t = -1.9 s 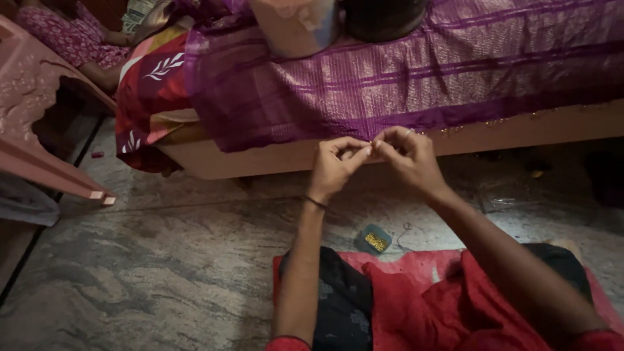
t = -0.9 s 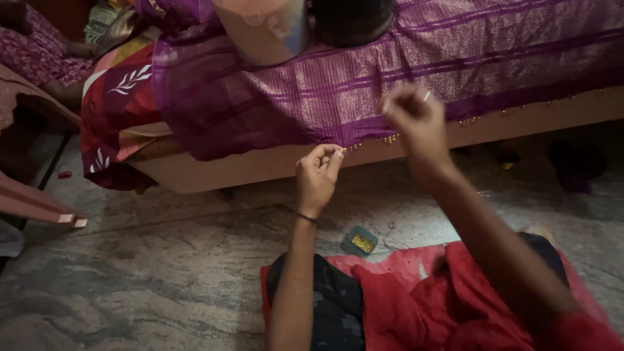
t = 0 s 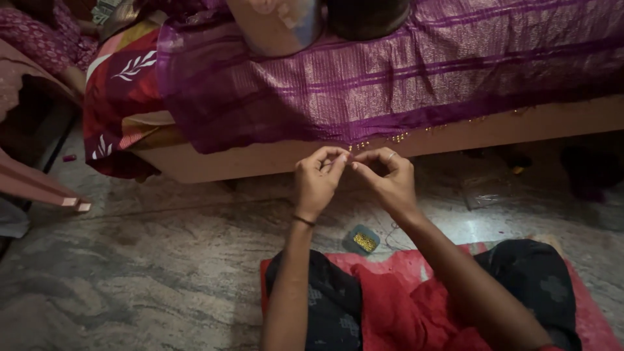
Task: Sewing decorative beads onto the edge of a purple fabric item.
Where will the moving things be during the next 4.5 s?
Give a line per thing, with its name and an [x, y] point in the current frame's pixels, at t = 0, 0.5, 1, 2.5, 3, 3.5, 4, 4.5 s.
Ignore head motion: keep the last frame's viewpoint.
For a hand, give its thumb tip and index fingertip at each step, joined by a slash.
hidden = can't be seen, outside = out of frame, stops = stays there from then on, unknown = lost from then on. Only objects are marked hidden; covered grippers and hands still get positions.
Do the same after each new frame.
sewing needle with purple thread: [350, 159] [355, 165] [351, 166] [370, 152] [360, 151] [350, 176] [352, 174] [360, 174]
left hand: [342, 154]/[344, 153] [345, 166]/[346, 167] [344, 168]/[346, 168] [362, 154]/[363, 149] [355, 154]/[356, 150] [342, 183]/[343, 182] [349, 180]/[351, 180] [356, 181]/[359, 181]
right hand: [357, 165]/[357, 160] [367, 165]/[366, 162] [376, 159]/[373, 162] [378, 151]/[378, 147] [365, 156]/[365, 148] [369, 168]/[369, 167] [375, 164]/[369, 166] [371, 160]/[367, 162]

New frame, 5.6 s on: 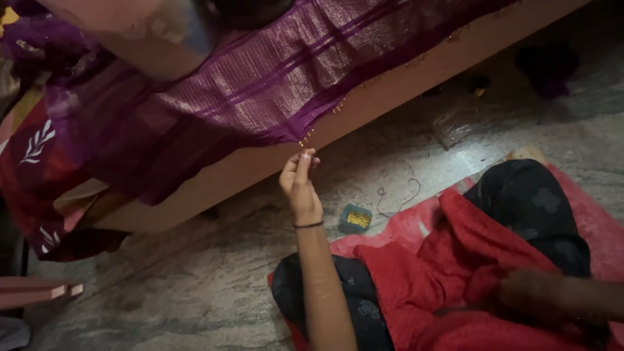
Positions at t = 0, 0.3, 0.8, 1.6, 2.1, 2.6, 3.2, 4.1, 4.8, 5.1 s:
metal scissors with black handles: [478, 310] [501, 297] [464, 194] [399, 148] [462, 261] [474, 293] stops
sewing needle with purple thread: [307, 153] [305, 154] [307, 151] [305, 152] [304, 154] [393, 179] [496, 191] [470, 194] [412, 173] [372, 171]
left hand: [304, 155]/[308, 153] [303, 157]/[306, 154] [303, 155]/[306, 152] [304, 153]/[306, 152] [301, 158]/[305, 159] [387, 172]/[384, 165] [160, 322]/[162, 312] [351, 201]/[347, 202] [347, 176]/[354, 176] [353, 179]/[360, 172]
right hand: [507, 311]/[509, 304] [570, 320]/[556, 300] [492, 210]/[487, 207] [420, 179]/[437, 163] [494, 287]/[471, 269] [405, 231]/[388, 198] [535, 174]/[529, 178] [479, 193]/[469, 193] [420, 180]/[410, 169] [383, 177]/[378, 171]

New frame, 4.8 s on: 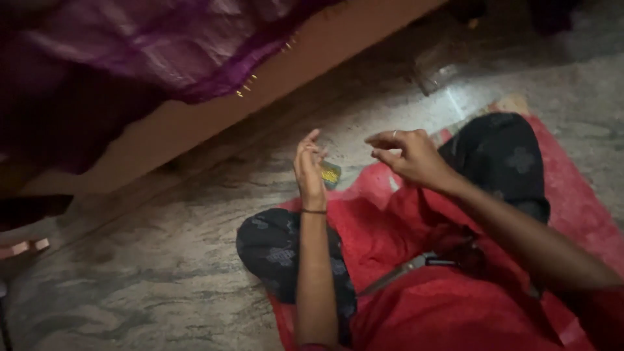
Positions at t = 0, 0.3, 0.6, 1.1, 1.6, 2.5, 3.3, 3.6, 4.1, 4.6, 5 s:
sewing needle with purple thread: [370, 144] [319, 146] [303, 151] [300, 159] [301, 161] [292, 167] [287, 146] [265, 124] [250, 123] [243, 120] [241, 121]
small gold bead: hidden [312, 147] [300, 148] [297, 153] [299, 156] [291, 160] [287, 146] [270, 119] [254, 121] hidden hidden
left hand: [305, 148]/[313, 147] [303, 153]/[310, 146] [295, 154]/[305, 145] [289, 159]/[293, 149] [294, 162]/[297, 150] [287, 166]/[289, 156] [277, 155]/[280, 142] [237, 119]/[236, 112] [231, 121]/[238, 122] stops
right hand: [377, 152]/[368, 140] [330, 152]/[325, 145] [317, 158]/[315, 149] [312, 165]/[308, 156] [314, 166]/[309, 161] [304, 172]/[301, 166] [297, 151]/[294, 145] [277, 126]/[274, 120] [259, 123]/[257, 119] [250, 121]/[247, 118] [249, 122]/[247, 117]

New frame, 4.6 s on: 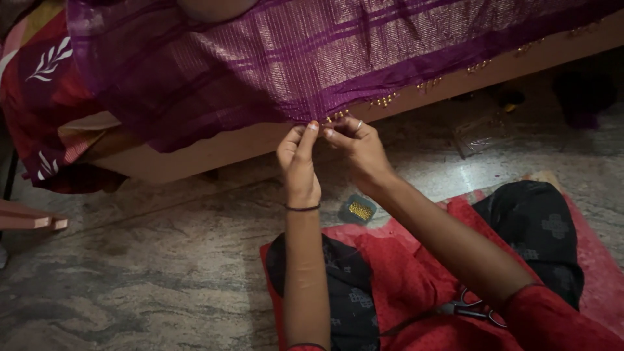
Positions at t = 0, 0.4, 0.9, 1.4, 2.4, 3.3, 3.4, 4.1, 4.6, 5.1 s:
sewing needle with purple thread: [322, 130] [322, 129] [322, 128] [316, 119] [433, 156] [409, 154] [409, 156] [343, 162] [334, 172] [333, 171]
small gold bead: hidden hidden hidden hidden hidden hidden hidden [345, 169] [334, 180] [335, 177]
left hand: [312, 126]/[320, 127] [311, 125]/[319, 127] [317, 127]/[318, 129] [316, 125]/[320, 122] [341, 133]/[344, 124] [322, 121]/[323, 121] [320, 125]/[320, 127] [340, 176]/[336, 176] [331, 188]/[327, 186] [328, 186]/[328, 184]
right hand: [328, 132]/[326, 128] [329, 132]/[328, 128] [329, 133]/[327, 129] [321, 119]/[326, 110] [614, 237]/outside unknown

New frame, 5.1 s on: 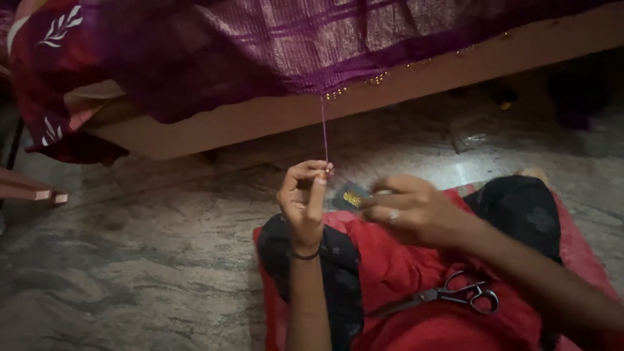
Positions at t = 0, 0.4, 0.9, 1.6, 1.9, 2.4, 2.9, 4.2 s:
sewing needle with purple thread: [327, 161] [322, 146] [319, 141] [319, 122] [316, 119] [319, 116] [327, 118] [330, 111]
small gold bead: [329, 167] [325, 138] [321, 126] [317, 120] [316, 114] hidden hidden hidden
left hand: [321, 176]/[321, 173] [282, 175]/[279, 172] [294, 174]/[296, 170] [314, 124]/[316, 125] [313, 126]/[313, 125] [309, 121]/[311, 124] [323, 115]/[326, 116] [309, 100]/[325, 117]
right hand: [382, 208]/[377, 203] [579, 208]/[579, 208] [342, 181]/[332, 163] [338, 130]/[329, 121] [323, 115]/[317, 114] [329, 110]/[324, 111] [330, 124]/[335, 121] [344, 114]/[341, 106]

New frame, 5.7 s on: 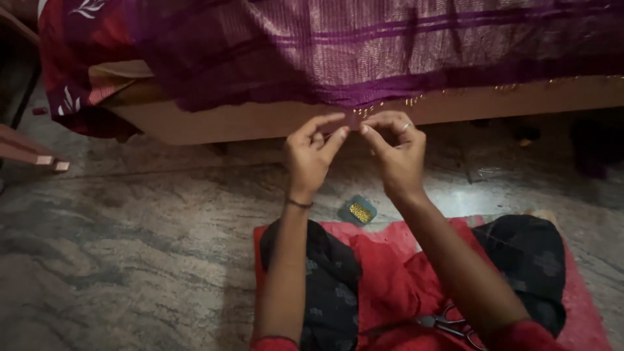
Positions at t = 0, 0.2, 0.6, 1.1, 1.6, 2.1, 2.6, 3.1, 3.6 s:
sewing needle with purple thread: [355, 129] [339, 122] [333, 132] [342, 134] [340, 124] [351, 118] [360, 116] [353, 134] [337, 137]
left hand: [343, 129]/[343, 118] [333, 138]/[335, 136] [328, 138]/[327, 133] [325, 132]/[327, 135] [334, 118]/[343, 130] [345, 119]/[348, 117] [353, 118]/[355, 119] [343, 136]/[343, 129] [331, 138]/[331, 139]
right hand: [364, 127]/[365, 124] [367, 129]/[367, 124] [347, 117]/[338, 114] [357, 130]/[360, 124] [362, 142]/[352, 127] [360, 122]/[359, 113] [368, 114]/[368, 106] [363, 133]/[364, 130] [366, 134]/[363, 136]

